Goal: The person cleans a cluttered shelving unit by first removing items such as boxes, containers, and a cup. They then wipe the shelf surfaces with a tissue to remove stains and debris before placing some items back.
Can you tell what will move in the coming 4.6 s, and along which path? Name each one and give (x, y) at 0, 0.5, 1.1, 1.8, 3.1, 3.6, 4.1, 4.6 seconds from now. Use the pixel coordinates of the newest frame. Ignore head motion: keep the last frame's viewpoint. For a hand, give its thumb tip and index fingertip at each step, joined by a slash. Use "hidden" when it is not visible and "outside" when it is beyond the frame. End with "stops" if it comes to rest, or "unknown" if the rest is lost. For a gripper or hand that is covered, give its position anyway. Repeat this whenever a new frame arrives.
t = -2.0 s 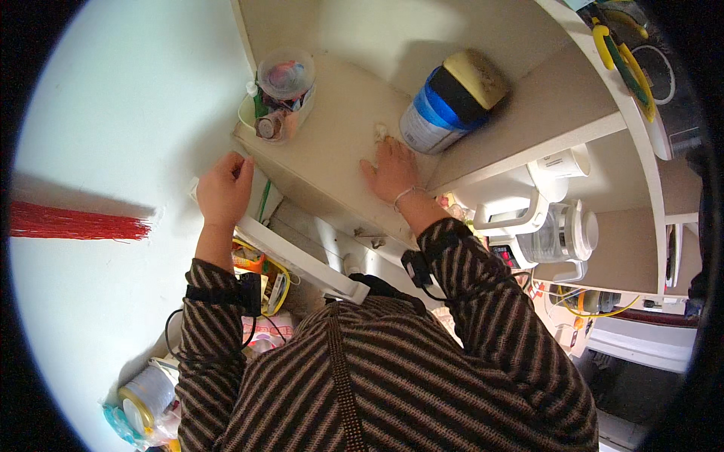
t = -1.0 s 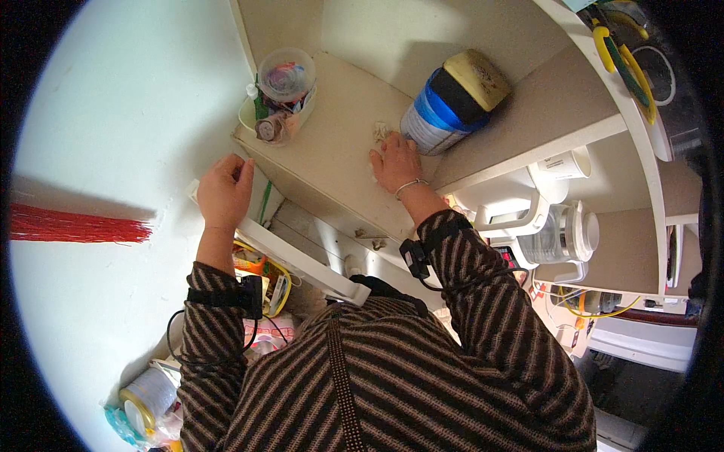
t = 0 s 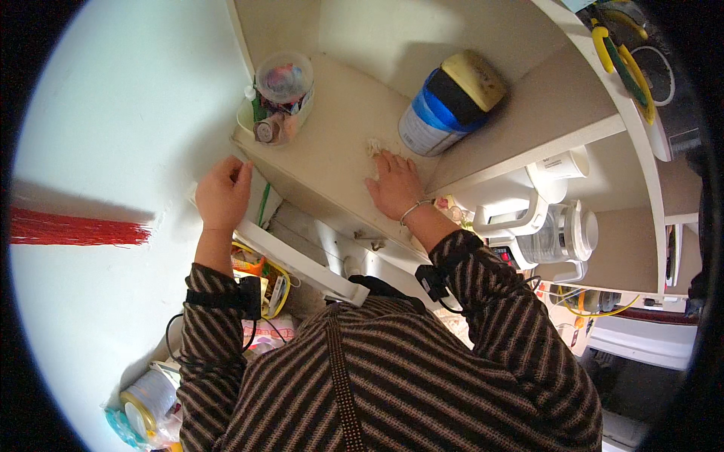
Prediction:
crumpled white tissue: (377, 149) (376, 136) (390, 160) (388, 146) stops
right hand: (368, 175)/(379, 150) (368, 164)/(382, 144) (376, 184)/(393, 160) (377, 168)/(394, 150) stops

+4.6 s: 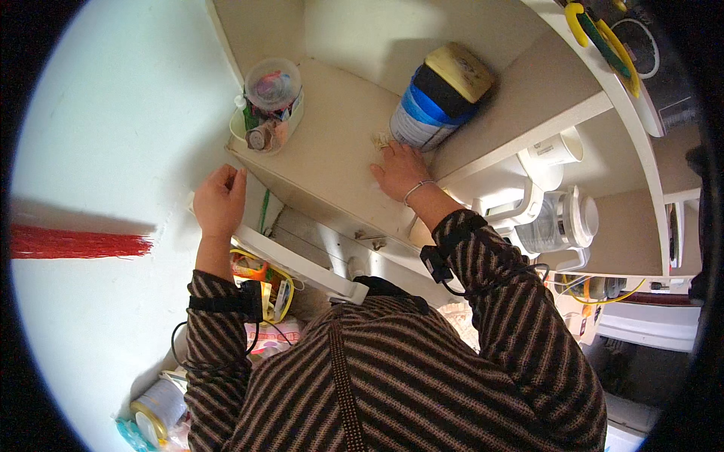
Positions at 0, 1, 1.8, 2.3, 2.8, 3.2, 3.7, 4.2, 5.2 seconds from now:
crumpled white tissue: (381, 141) (388, 180) (381, 139) (385, 139) (370, 130) (380, 163) (385, 164) (363, 197) (326, 141)
right hand: (372, 163)/(385, 148) (390, 169)/(385, 166) (373, 172)/(382, 146) (375, 174)/(383, 149) (365, 156)/(375, 132) (373, 193)/(386, 162) (375, 192)/(391, 164) (365, 241)/(366, 208) (327, 178)/(331, 143)

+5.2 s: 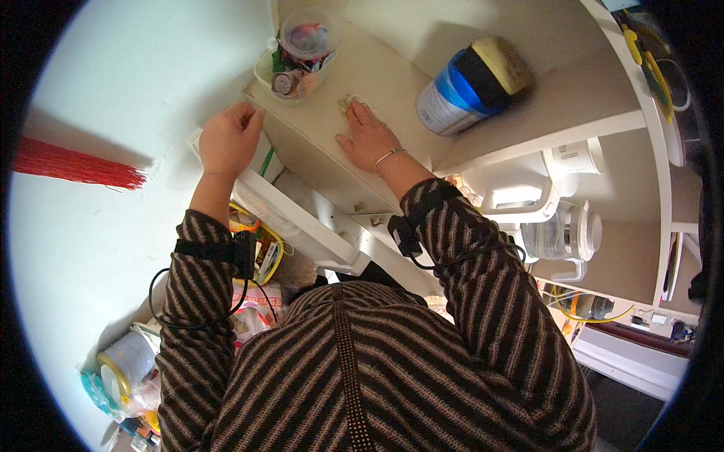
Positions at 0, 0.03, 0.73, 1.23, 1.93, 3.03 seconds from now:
crumpled white tissue: (348, 105) (349, 108) (370, 84) (368, 155) (382, 147) hidden
right hand: (341, 142)/(353, 108) (345, 147)/(356, 113) (351, 104)/(370, 85) (382, 166)/(373, 154) (386, 177)/(385, 152) (423, 155)/(428, 152)

